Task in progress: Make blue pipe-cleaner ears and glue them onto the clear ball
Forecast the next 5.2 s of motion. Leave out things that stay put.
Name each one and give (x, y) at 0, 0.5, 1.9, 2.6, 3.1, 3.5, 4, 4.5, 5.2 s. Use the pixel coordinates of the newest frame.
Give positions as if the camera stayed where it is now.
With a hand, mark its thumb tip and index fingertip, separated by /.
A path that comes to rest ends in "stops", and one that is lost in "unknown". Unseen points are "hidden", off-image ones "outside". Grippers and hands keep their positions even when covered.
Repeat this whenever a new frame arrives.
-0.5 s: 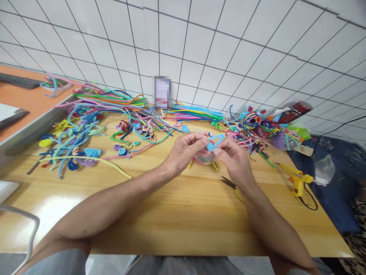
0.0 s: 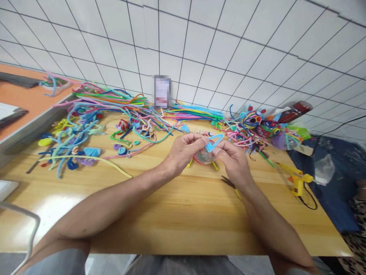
blue triangular pipe-cleaner ear: (214, 142) (212, 148) (211, 150) (211, 148) (221, 152) (220, 152) (220, 153) (219, 148) (214, 150)
left hand: (211, 139)/(205, 147) (213, 142)/(208, 149) (218, 148)/(210, 151) (217, 146)/(211, 150) (221, 148)/(215, 151) (224, 152)/(215, 152) (223, 150)/(216, 155) (220, 144)/(211, 150) (216, 143)/(211, 147)
right hand: (213, 149)/(214, 156) (215, 149)/(214, 150) (212, 150)/(211, 144) (214, 148)/(213, 144) (219, 148)/(216, 150) (219, 148)/(217, 151) (218, 149)/(215, 150) (217, 149)/(216, 143) (215, 151)/(213, 146)

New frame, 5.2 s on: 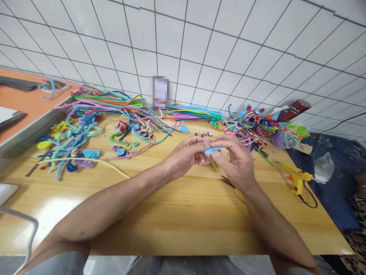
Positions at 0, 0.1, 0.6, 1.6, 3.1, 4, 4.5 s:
blue triangular pipe-cleaner ear: (213, 150) (214, 151) (218, 151) (213, 142) (216, 140) (211, 139) (210, 145)
left hand: (214, 143)/(210, 147) (213, 140)/(212, 149) (220, 151)/(213, 151) (208, 136)/(204, 140) (219, 152)/(211, 138) (221, 150)/(209, 149) (222, 156)/(211, 162)
right hand: (213, 151)/(212, 146) (214, 149)/(212, 150) (216, 148)/(214, 150) (208, 146)/(210, 151) (219, 151)/(215, 146) (215, 147)/(214, 141) (214, 144)/(213, 151)

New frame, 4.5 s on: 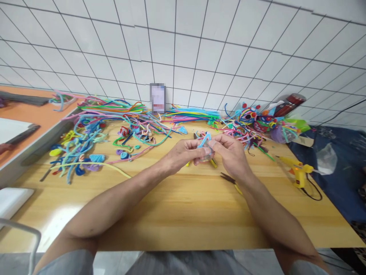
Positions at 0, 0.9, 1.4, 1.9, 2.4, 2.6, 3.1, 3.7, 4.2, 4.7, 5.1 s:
blue triangular pipe-cleaner ear: (204, 141) (204, 146) (210, 181) (202, 187) (203, 188) (203, 189) (204, 190) (204, 192) (202, 188) (205, 191) (201, 190)
left hand: (214, 151)/(206, 157) (215, 159)/(207, 161) (216, 184)/(206, 190) (205, 237)/(207, 197) (206, 231)/(205, 199) (204, 224)/(204, 199) (204, 223)/(205, 200) (202, 221)/(205, 200) (200, 215)/(202, 191) (199, 208)/(202, 190) (194, 187)/(197, 189)
right hand: (208, 140)/(208, 148) (205, 144)/(209, 151) (209, 172)/(210, 176) (204, 181)/(200, 181) (196, 185)/(190, 177) (192, 184)/(188, 179) (198, 177)/(193, 175) (200, 174)/(199, 176) (234, 158)/(234, 156) (230, 161)/(228, 161) (231, 163)/(229, 163)

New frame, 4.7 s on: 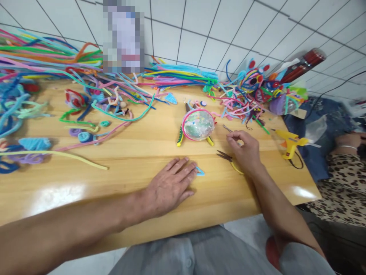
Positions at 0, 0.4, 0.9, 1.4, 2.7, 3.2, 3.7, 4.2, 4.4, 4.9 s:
long light-blue pipe cleaner: hidden hidden hidden hidden hidden hidden (197, 26) (193, 22) (204, 18) (194, 13)
left hand: (193, 190)/(196, 172) (189, 173)/(191, 173) (188, 170)/(190, 171) (186, 155)/(191, 156) (190, 90)/(189, 77) stops
right hand: (229, 138)/(226, 138) (229, 140)/(227, 140) (228, 140)/(226, 140) (233, 100)/(230, 102) (207, 72)/(204, 72) (197, 72)/(193, 72) (202, 60)/(201, 60) (192, 62)/(193, 64) (201, 58)/(198, 58) (201, 45)/(198, 50)

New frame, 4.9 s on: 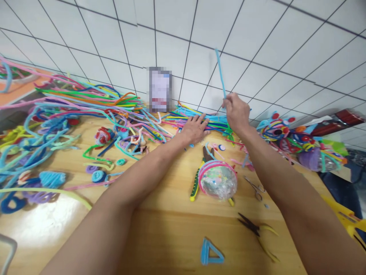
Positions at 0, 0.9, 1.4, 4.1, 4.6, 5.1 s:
long light-blue pipe cleaner: (221, 75) hidden hidden (187, 95) hidden hidden
right hand: (225, 98)/(221, 100) (233, 117)/(229, 114) (229, 116)/(226, 116) (183, 87)/(178, 86) (158, 122)/(155, 126) (171, 114)/(167, 115)

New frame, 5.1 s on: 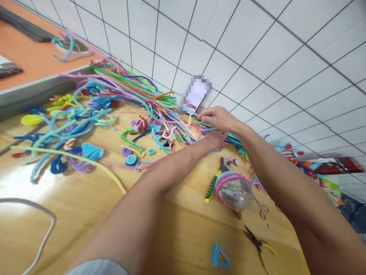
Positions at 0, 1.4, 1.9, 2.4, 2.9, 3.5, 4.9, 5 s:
long light-blue pipe cleaner: hidden (190, 204) (190, 205) (210, 201) (235, 186) (259, 218) (246, 196) (279, 190)
right hand: (203, 120)/(197, 120) (241, 272)/outside (234, 265)/outside (241, 259)/(239, 262) (257, 270)/(253, 267) outside/(249, 274) outside/(238, 263) (259, 266)/(242, 249)

